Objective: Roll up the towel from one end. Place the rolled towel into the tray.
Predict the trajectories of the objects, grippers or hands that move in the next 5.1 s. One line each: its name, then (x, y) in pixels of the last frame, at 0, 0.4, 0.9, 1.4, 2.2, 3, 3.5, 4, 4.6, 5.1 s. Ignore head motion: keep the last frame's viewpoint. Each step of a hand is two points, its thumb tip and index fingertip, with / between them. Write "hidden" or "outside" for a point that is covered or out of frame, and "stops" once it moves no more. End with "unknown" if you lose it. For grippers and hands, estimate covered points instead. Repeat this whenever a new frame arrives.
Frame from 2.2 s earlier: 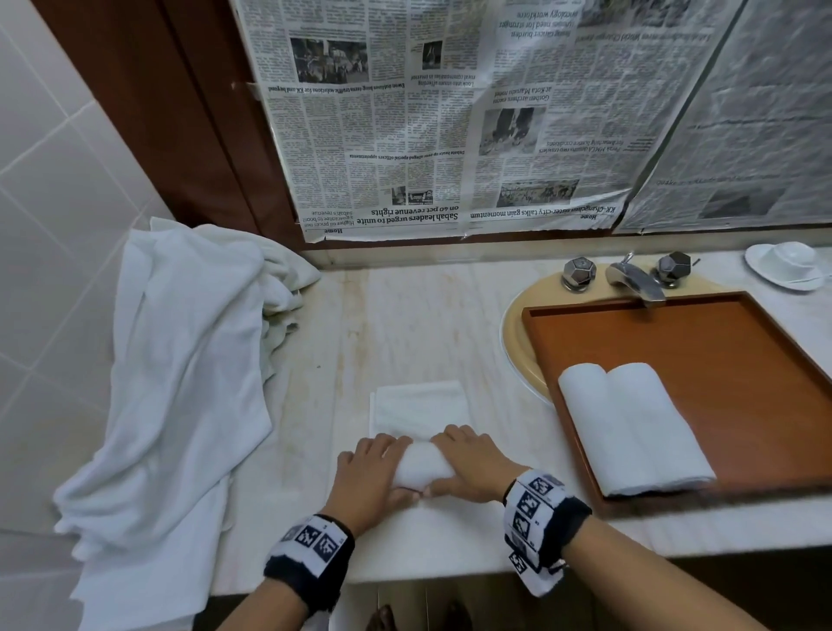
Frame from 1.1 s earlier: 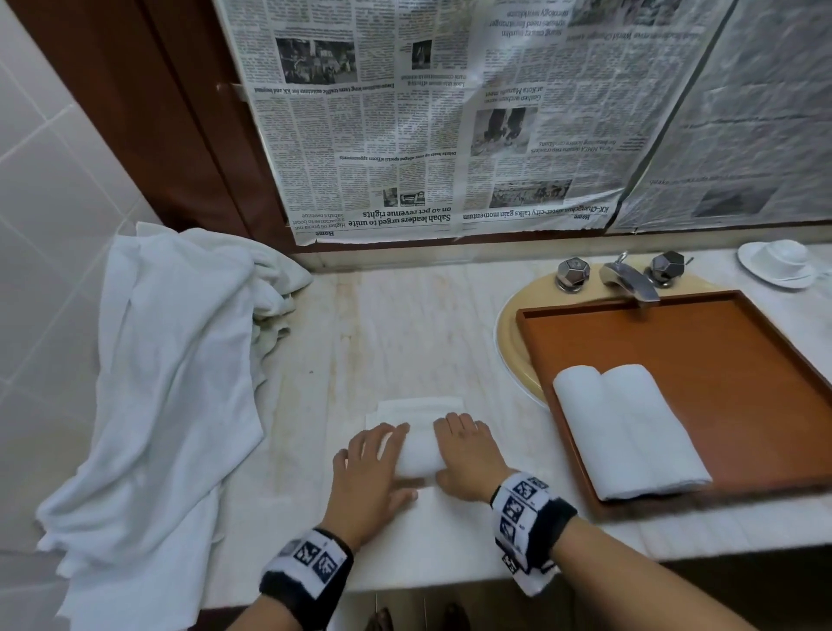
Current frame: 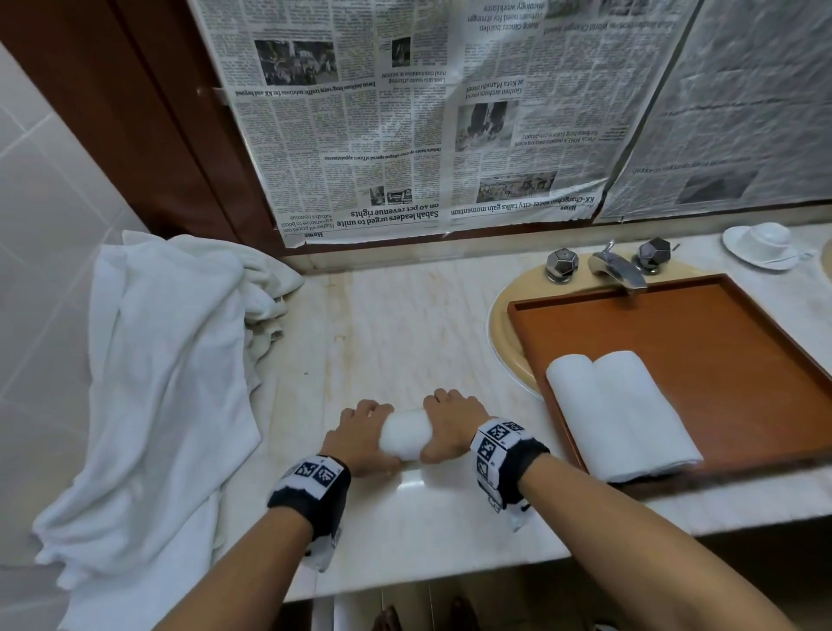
white hand towel: (406, 435) (424, 476) (451, 482) (472, 483) (671, 387) (662, 389) (663, 395) (666, 398) (659, 394) (668, 386)
left hand: (409, 464)/(394, 412) (409, 504)/(406, 455) (422, 510)/(430, 459) (449, 523)/(457, 469) (694, 357)/(667, 333) (657, 397)/(645, 369) (653, 398)/(639, 369) (654, 398)/(634, 363) (681, 404)/(639, 364) (623, 401)/(600, 368)
right hand: (424, 454)/(428, 411) (443, 513)/(450, 473) (455, 532)/(469, 482) (480, 524)/(499, 488) (735, 414)/(733, 411) (696, 408)/(717, 416) (699, 407)/(704, 435) (712, 407)/(704, 383) (703, 411)/(712, 379) (698, 402)/(714, 366)

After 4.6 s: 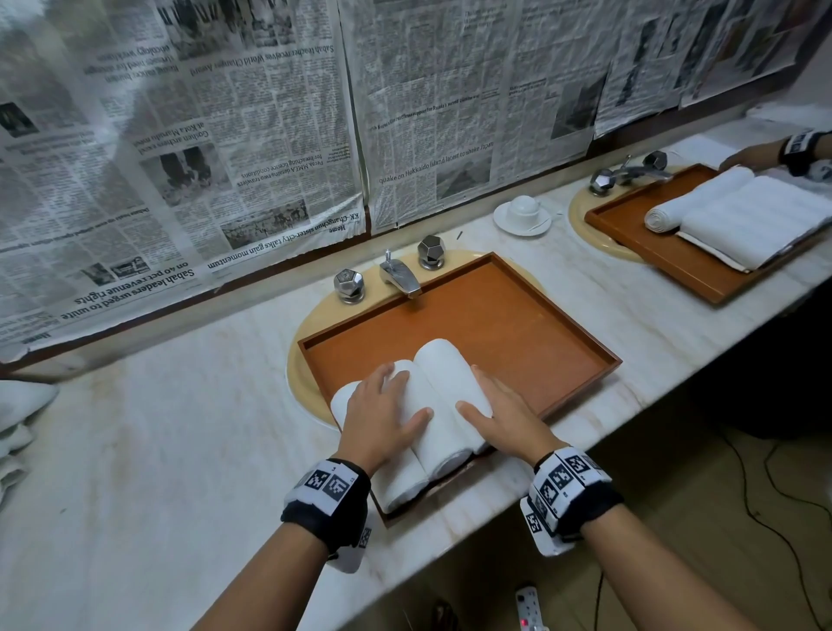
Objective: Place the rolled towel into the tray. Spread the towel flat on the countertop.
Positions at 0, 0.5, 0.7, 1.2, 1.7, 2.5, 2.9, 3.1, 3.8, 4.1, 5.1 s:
left hand: (430, 408)/(406, 373) (383, 423)/(366, 393) (331, 449)/(312, 415) outside/(27, 585) outside outside outside outside outside outside outside
right hand: (461, 401)/(472, 365) (443, 401)/(457, 358) (395, 412)/(408, 361) (120, 592)/(167, 491) outside outside outside outside outside outside outside

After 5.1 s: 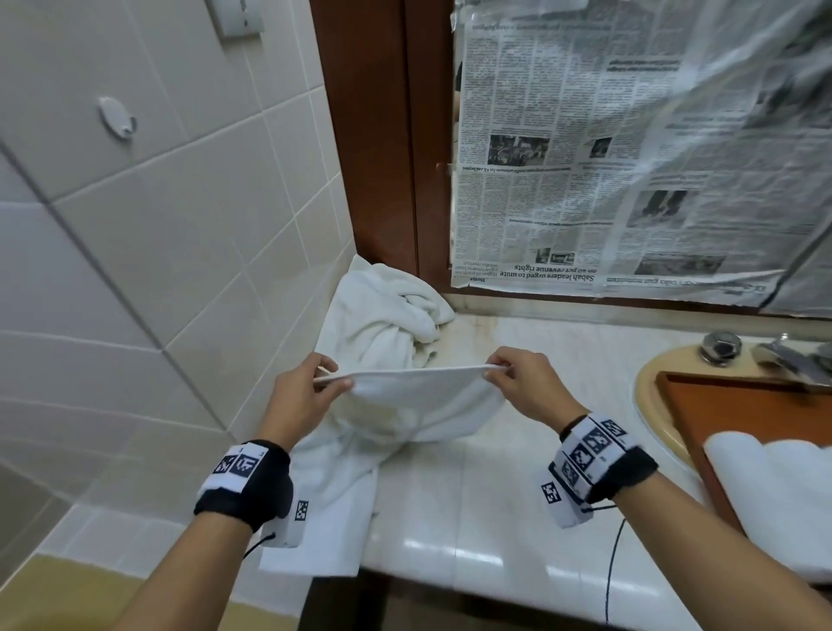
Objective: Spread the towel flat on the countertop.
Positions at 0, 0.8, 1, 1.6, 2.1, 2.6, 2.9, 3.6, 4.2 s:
white hand towel with small label: (406, 406) (514, 492) (493, 514) (536, 584) (557, 606) outside outside (586, 628) (565, 583)
left hand: (348, 380)/(334, 373) (455, 456)/(439, 429) (439, 477)/(421, 445) (531, 580)/(506, 586) (514, 580)/(509, 576) (589, 616)/(575, 610) (508, 543)/(485, 554) (473, 454)/(460, 458) (450, 391)/(436, 403)
right hand: (487, 372)/(487, 376) (660, 437)/(662, 444) (594, 478)/(598, 486) (619, 589)/(615, 594) (663, 616)/(657, 624) outside (732, 596)/(729, 597) (766, 495)/(767, 503) (742, 427)/(748, 437)

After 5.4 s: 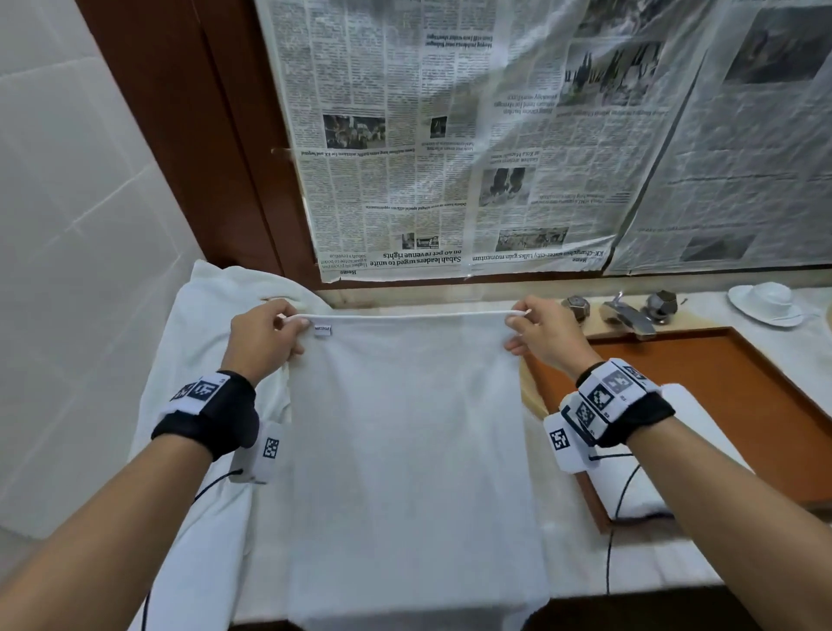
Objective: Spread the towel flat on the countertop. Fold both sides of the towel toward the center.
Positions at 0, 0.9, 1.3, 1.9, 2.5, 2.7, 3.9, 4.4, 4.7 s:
white hand towel with small label: (413, 468) (419, 420) (419, 422) (418, 416) (422, 421) (419, 422) (412, 409) stops
left hand: (303, 318)/(299, 328) (345, 327)/(345, 333) (346, 325)/(344, 324) (388, 347)/(384, 330) (377, 373)/(368, 355) (378, 377)/(363, 364) (496, 361)/(488, 357) (486, 349)/(486, 354) (468, 336)/(471, 338)
right hand: (511, 315)/(512, 321) (480, 324)/(482, 325) (482, 322)/(480, 321) (433, 346)/(437, 328) (445, 368)/(453, 348) (448, 375)/(456, 364) (508, 411)/(514, 417) (506, 400)/(506, 406) (487, 381)/(488, 390)

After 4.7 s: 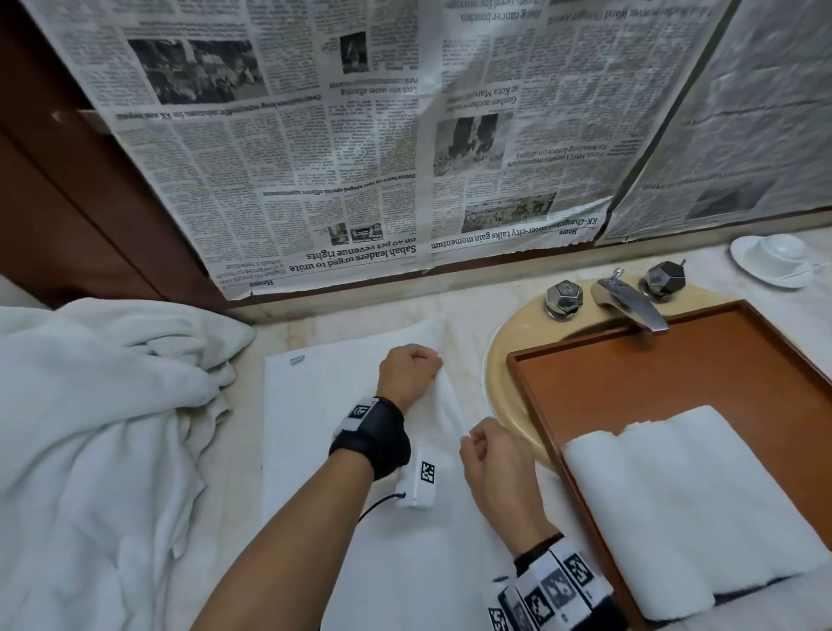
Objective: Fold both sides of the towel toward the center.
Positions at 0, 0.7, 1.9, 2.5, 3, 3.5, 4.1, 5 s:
white hand towel with small label: (377, 484) (305, 502) (329, 484) (329, 479) (336, 482) (359, 467) (351, 502) (348, 530)
left hand: (436, 361)/(440, 364) (249, 433)/(247, 437) (276, 393)/(261, 358) (294, 395)/(273, 367) (303, 429)/(289, 394) (313, 399)/(299, 374) (312, 447)/(304, 458) (304, 474)/(297, 444)
right hand: (468, 438)/(471, 452) (260, 505)/(262, 513) (334, 399)/(350, 360) (346, 377)/(355, 346) (352, 431)/(356, 393) (370, 398)/(375, 384) (352, 525)/(368, 506) (360, 495)/(371, 462)

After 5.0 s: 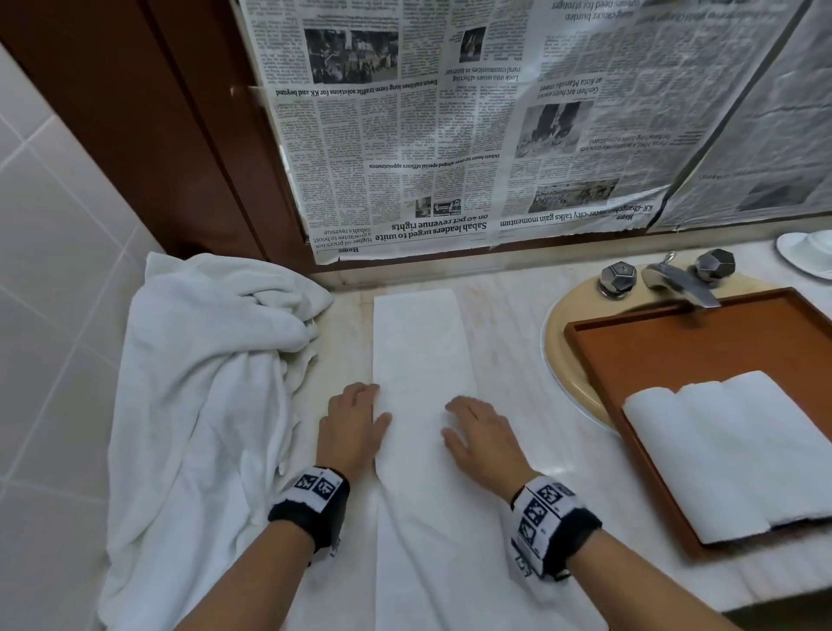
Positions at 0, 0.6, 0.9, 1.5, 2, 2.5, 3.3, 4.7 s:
white hand towel with small label: (429, 462) (440, 436) (444, 432) (453, 438) (455, 433) (467, 428) (456, 470) (465, 477)
left hand: (389, 414)/(379, 390) (423, 393)/(409, 363) (425, 361)/(408, 335) (434, 387)/(428, 359) (437, 401)/(431, 372) (439, 426)/(444, 415) (402, 464)/(417, 458) (442, 433)/(434, 399)
right hand: (446, 426)/(448, 407) (452, 372)/(456, 344) (457, 375)/(457, 351) (451, 388)/(448, 374) (467, 424)/(462, 404) (503, 439)/(504, 422) (460, 564)/(462, 545) (455, 443)/(450, 405)

